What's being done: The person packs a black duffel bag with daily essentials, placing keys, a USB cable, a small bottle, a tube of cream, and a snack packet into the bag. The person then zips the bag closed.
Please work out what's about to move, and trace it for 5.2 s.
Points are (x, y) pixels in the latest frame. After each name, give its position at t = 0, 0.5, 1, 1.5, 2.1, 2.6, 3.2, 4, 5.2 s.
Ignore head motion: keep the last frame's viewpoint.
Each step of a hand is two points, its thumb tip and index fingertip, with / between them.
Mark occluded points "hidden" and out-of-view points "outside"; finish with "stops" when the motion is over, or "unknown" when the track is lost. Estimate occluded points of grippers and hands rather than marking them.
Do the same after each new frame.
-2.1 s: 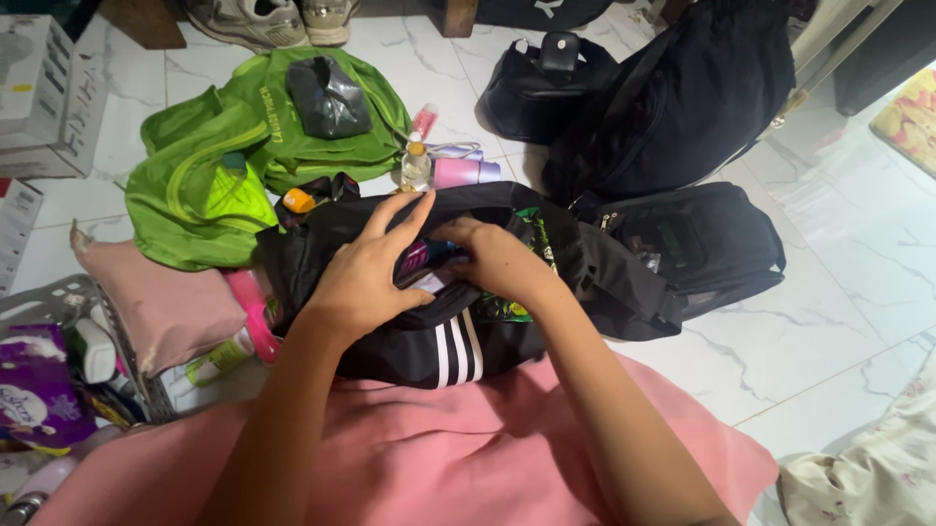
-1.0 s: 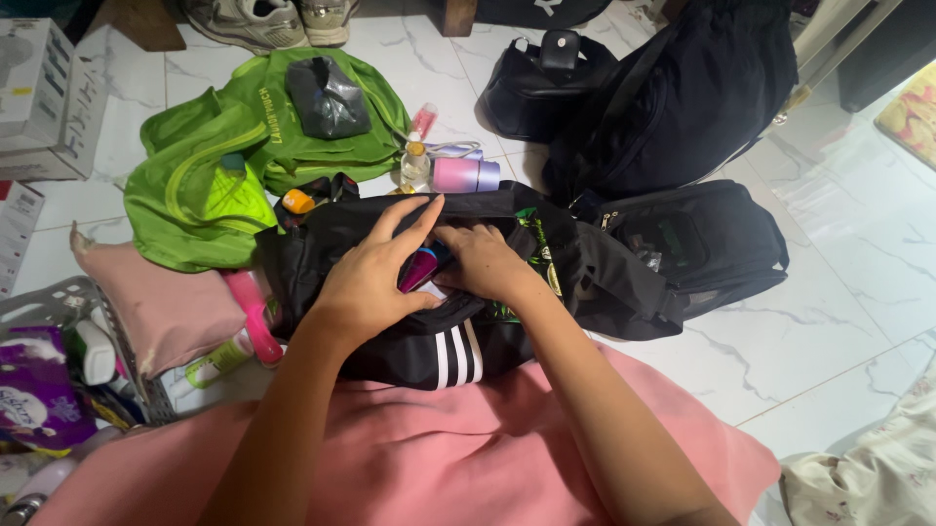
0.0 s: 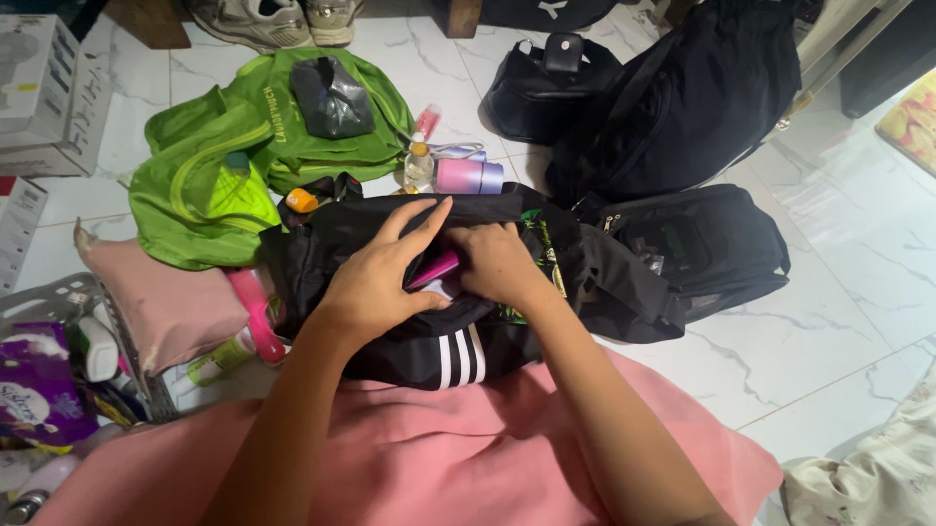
pink and blue Vitress tube: (436, 269) (482, 232) (561, 165) (562, 167) (569, 180) (559, 181) (544, 187) (537, 193) (549, 185)
left hand: (443, 310)/(447, 200) (433, 298)/(434, 192) (429, 293)/(425, 190) (429, 292)/(425, 188) (430, 291)/(426, 189) stops
right hand: (469, 275)/(446, 242) (487, 256)/(479, 223) (559, 173)/(537, 172) (565, 165)/(534, 168) (556, 174)/(545, 180) (563, 169)/(541, 168) (570, 163)/(530, 166) (529, 187)/(517, 180) (571, 164)/(533, 172)

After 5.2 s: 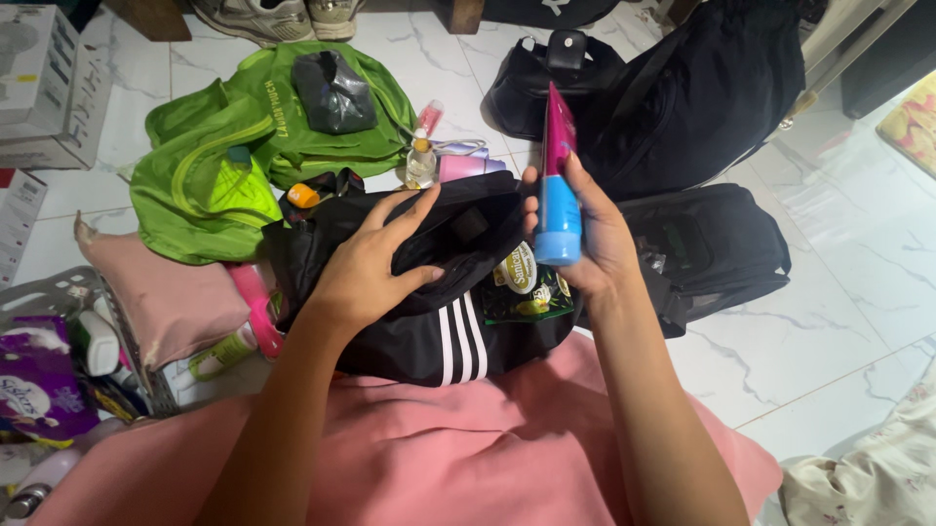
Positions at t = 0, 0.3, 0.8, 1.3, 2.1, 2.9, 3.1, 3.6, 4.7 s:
pink and blue Vitress tube: (557, 178) (546, 173) (546, 171) (544, 181) (558, 190) (553, 189) (549, 193) (541, 193) (536, 194)
right hand: (577, 159)/(538, 166) (584, 154)/(523, 158) (588, 154)/(527, 154) (575, 157)/(526, 163) (590, 153)/(535, 166) (587, 154)/(539, 175) (582, 156)/(533, 180) (569, 160)/(524, 181) (560, 160)/(520, 180)

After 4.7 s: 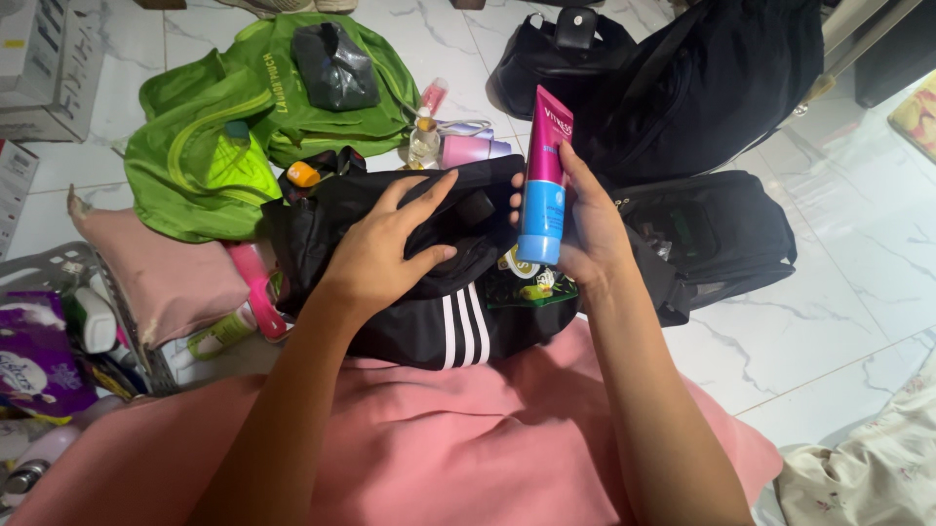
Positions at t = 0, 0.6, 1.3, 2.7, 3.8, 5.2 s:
pink and blue Vitress tube: (546, 177) (545, 174) (571, 163) (626, 192) (512, 257) (512, 257)
left hand: (450, 255)/(451, 172) (449, 255)/(452, 173) (447, 257)/(450, 173) (441, 258)/(438, 165) (335, 188)/(355, 137) (441, 315)/(442, 214)
right hand: (572, 142)/(528, 162) (580, 145)/(537, 158) (603, 141)/(527, 122) (604, 181)/(634, 145) (521, 202)/(537, 176) (443, 226)/(448, 222)

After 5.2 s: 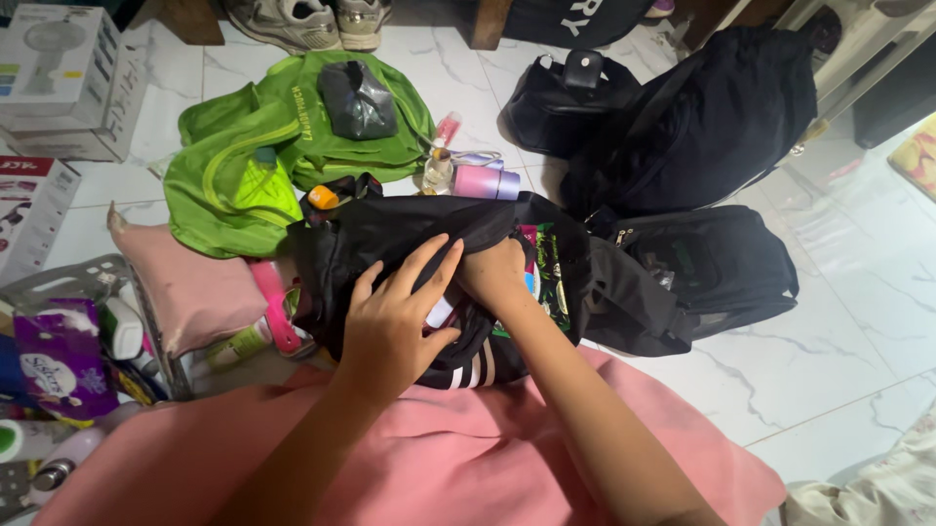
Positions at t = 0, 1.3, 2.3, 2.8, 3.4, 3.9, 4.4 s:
small Vaseline jar with blue lid: hidden (555, 197) (544, 226) (501, 233) (532, 206) (559, 184) (562, 198)
left hand: (454, 337)/(458, 243) (424, 309)/(407, 218) (427, 312)/(412, 224) (429, 313)/(417, 228) (433, 310)/(421, 229) (433, 309)/(423, 232) (435, 308)/(430, 231)
right hand: (457, 253)/(462, 249) (597, 205)/(524, 173) (584, 183)/(542, 189) (505, 267)/(504, 176) (570, 188)/(531, 161) (585, 188)/(566, 152) (572, 184)/(561, 167)

